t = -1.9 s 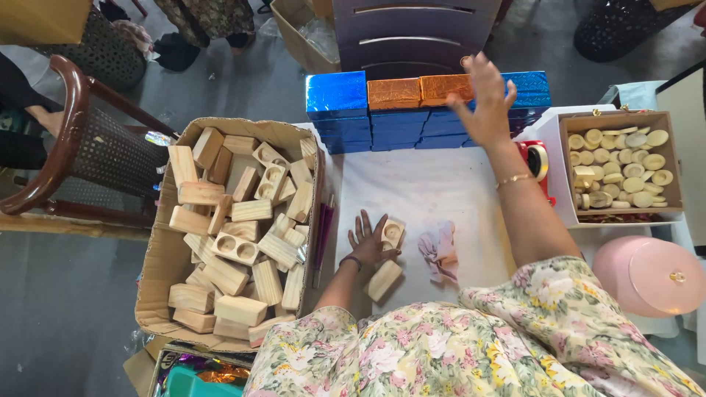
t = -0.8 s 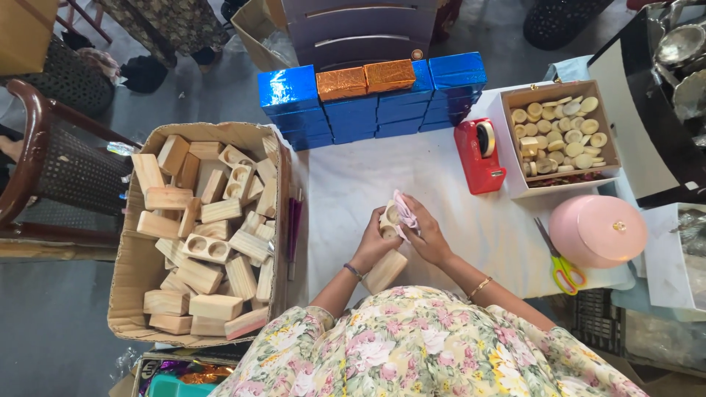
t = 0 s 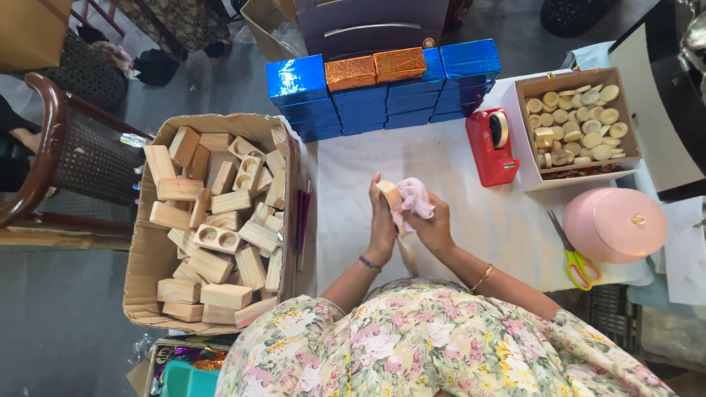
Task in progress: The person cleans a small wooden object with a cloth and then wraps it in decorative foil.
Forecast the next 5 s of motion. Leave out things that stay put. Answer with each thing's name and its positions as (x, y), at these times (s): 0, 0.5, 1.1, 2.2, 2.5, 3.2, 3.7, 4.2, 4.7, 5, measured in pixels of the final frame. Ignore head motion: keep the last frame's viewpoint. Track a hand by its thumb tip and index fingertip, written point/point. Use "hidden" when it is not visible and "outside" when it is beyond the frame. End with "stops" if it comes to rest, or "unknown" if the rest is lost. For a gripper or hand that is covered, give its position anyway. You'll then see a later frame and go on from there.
wooden box with swivel lid: (392, 202) (392, 198) (413, 218) (399, 203) (420, 230) (361, 231) (364, 236) stops
pink cloth: (414, 200) (410, 187) (405, 174) (385, 209) (400, 197) (397, 218) stops
orange foil-wrapped box: (399, 64) (399, 64) (399, 64) (399, 64) (399, 64) (382, 65) (404, 77) (397, 72) (385, 76) (382, 73)
left hand: (377, 195)/(378, 175) (381, 184)/(384, 167) (400, 198)/(419, 207) (412, 236)/(405, 215) (422, 249)/(420, 227) (357, 244)/(346, 225) (358, 252)/(347, 231) stops
right hand: (400, 212)/(402, 198) (408, 201)/(400, 190) (404, 195)/(407, 155) (408, 239)/(404, 224) (415, 211)/(416, 210) (373, 84)/(370, 54) (410, 51)/(415, 30) (408, 89)/(396, 55) (390, 94)/(386, 62) (382, 94)/(380, 62)

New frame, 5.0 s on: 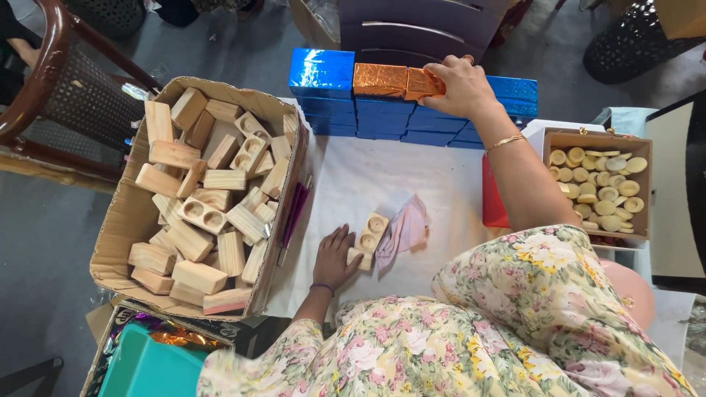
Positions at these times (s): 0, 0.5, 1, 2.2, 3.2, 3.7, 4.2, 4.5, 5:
wooden box with swivel lid: (370, 240) (370, 238) (371, 226) (397, 189) (397, 185) (400, 191) (394, 198) (434, 211) (425, 198)
pink cloth: (405, 230) (405, 230) (397, 227) (418, 201) (409, 215) (411, 219) (411, 224) (414, 203) (405, 197)
left hand: (361, 254)/(352, 233) (361, 253)/(352, 231) (374, 266)/(360, 222) (372, 197)/(411, 182) (361, 187)/(407, 181) (364, 192)/(412, 189) (360, 198)/(399, 194) (388, 213)/(412, 203) (379, 209)/(401, 198)
right hand: (423, 104)/(428, 70) (446, 109)/(470, 67) (401, 251)/(402, 223) (403, 236)/(405, 206) (405, 267)/(397, 221) (404, 262)/(402, 228) (400, 265)/(397, 230) (408, 239)/(403, 205) (402, 234)/(395, 200)

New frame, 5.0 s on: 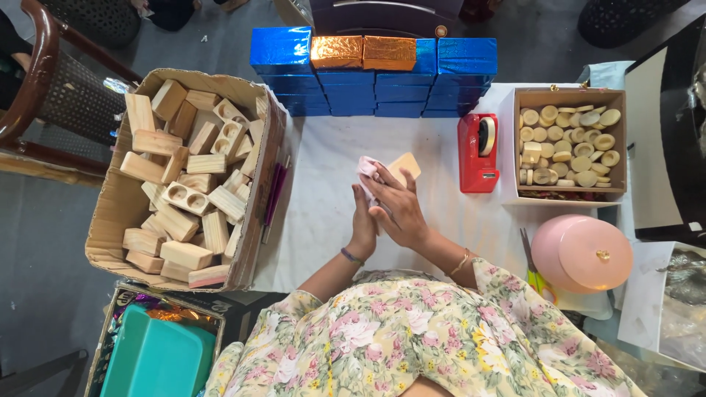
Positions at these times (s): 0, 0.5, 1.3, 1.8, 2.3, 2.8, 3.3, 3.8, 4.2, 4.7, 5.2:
wooden box with swivel lid: (399, 172) (391, 166) (366, 163) (366, 172) (371, 170) (369, 169) (403, 170) (410, 168) (407, 165) (394, 172) (383, 193)
pink cloth: (368, 170) (368, 170) (374, 192) (375, 199) (369, 187) (378, 187) (375, 174) (382, 167) (378, 172) (377, 182) (419, 169)
left hand: (352, 187)/(378, 175) (357, 189)/(375, 171) (330, 170)/(373, 164) (333, 175)/(375, 172) (338, 175)/(374, 172) (342, 171)/(382, 174) (353, 176)/(384, 170) (362, 175)/(390, 183) (356, 174)/(386, 169) (352, 175)/(384, 173) (390, 190)/(391, 192)
right hand: (370, 208)/(364, 175) (365, 218)/(367, 175) (368, 235)/(366, 195) (371, 236)/(366, 204) (369, 224)/(367, 194) (369, 228)/(370, 190) (368, 217)/(372, 175) (376, 208)/(379, 168) (371, 226)/(375, 176) (372, 232)/(370, 188) (457, 158)/(457, 160)

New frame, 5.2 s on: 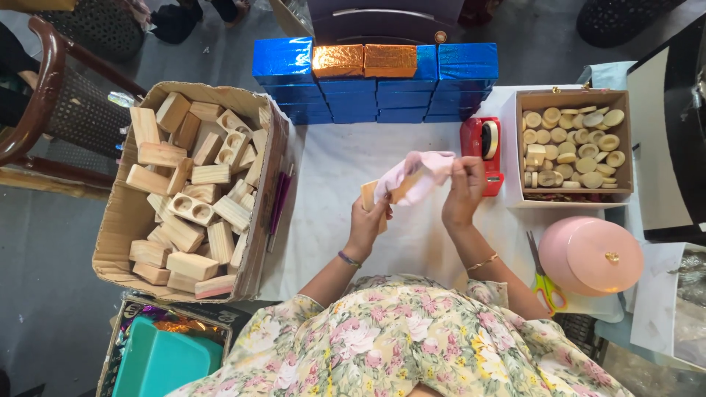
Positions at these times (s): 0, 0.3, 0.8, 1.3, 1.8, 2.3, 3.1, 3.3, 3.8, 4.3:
wooden box with swivel lid: (381, 198) (385, 201) (385, 196) (395, 204) (389, 204) (401, 209) (394, 219) (391, 217) (387, 213) (394, 208)
pink cloth: (417, 174) (394, 173) (434, 172) (433, 187) (416, 186) (415, 210) (411, 193) (402, 201) (403, 207) (413, 193)
left hand: (388, 195)/(389, 197) (409, 206)/(398, 198) (396, 205)/(387, 194) (408, 219)/(402, 203) (402, 218)/(396, 204) (412, 224)/(405, 212) (405, 231)/(399, 215) (401, 229)/(397, 210) (406, 224)/(402, 208) (396, 206)/(401, 206)
right hand: (454, 163)/(454, 164) (400, 190)/(409, 169) (472, 149)/(479, 166) (420, 177)/(414, 176) (407, 179)/(405, 182) (412, 179)/(409, 192) (402, 179)/(395, 178) (404, 185)/(404, 179) (413, 195)/(407, 191) (422, 183)/(416, 183)

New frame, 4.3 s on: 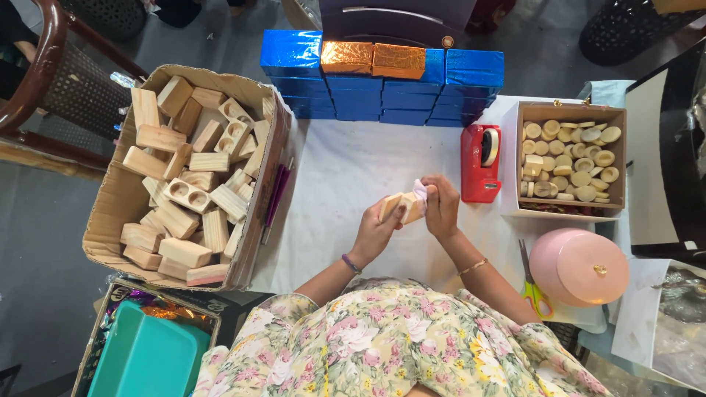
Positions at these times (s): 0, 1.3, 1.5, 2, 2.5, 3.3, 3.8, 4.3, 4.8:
wooden box with swivel lid: (400, 207) (377, 203) (390, 202) (391, 205) (396, 206) (393, 213) (406, 207) (409, 209) (395, 217)
pink cloth: (420, 193) (397, 197) (411, 182) (409, 187) (417, 188) (410, 199) (437, 184) (430, 182) (404, 201)
left hand: (403, 205)/(407, 206) (374, 190)/(392, 189) (379, 192)/(397, 202) (378, 196)/(400, 206) (382, 199)/(402, 203) (382, 198)/(406, 205) (390, 202)/(412, 198) (400, 202)/(418, 202) (387, 201)/(409, 208)
right hand: (430, 184)/(424, 184) (391, 204)/(391, 186) (415, 179)/(412, 161) (415, 179)/(413, 157) (423, 181)/(415, 176) (411, 188)/(407, 186) (437, 183)/(445, 171) (435, 186)/(433, 175) (412, 200)/(407, 194)

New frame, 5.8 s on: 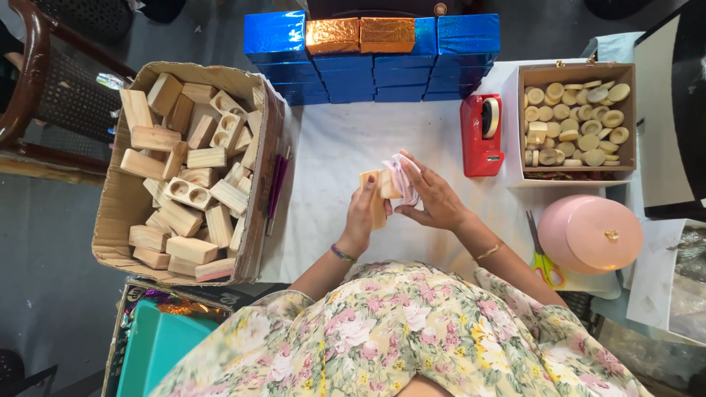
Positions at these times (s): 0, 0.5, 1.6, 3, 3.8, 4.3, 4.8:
wooden box with swivel lid: (378, 191) (377, 206) (391, 195) (394, 183) (402, 196) (394, 201) (389, 196)
pink cloth: (402, 180) (389, 186) (419, 188) (402, 162) (400, 164) (403, 173) (403, 175)
left hand: (368, 177)/(389, 192) (371, 182)/(391, 189) (378, 185)/(399, 188) (397, 181)/(402, 181) (411, 201)/(406, 172) (404, 204)/(406, 186) (399, 206)/(403, 181)
right hand: (397, 210)/(404, 158) (393, 215)/(387, 167) (399, 210)/(414, 174) (403, 172)/(402, 147) (401, 171)/(400, 150) (401, 182)/(401, 167) (402, 187)/(402, 162)

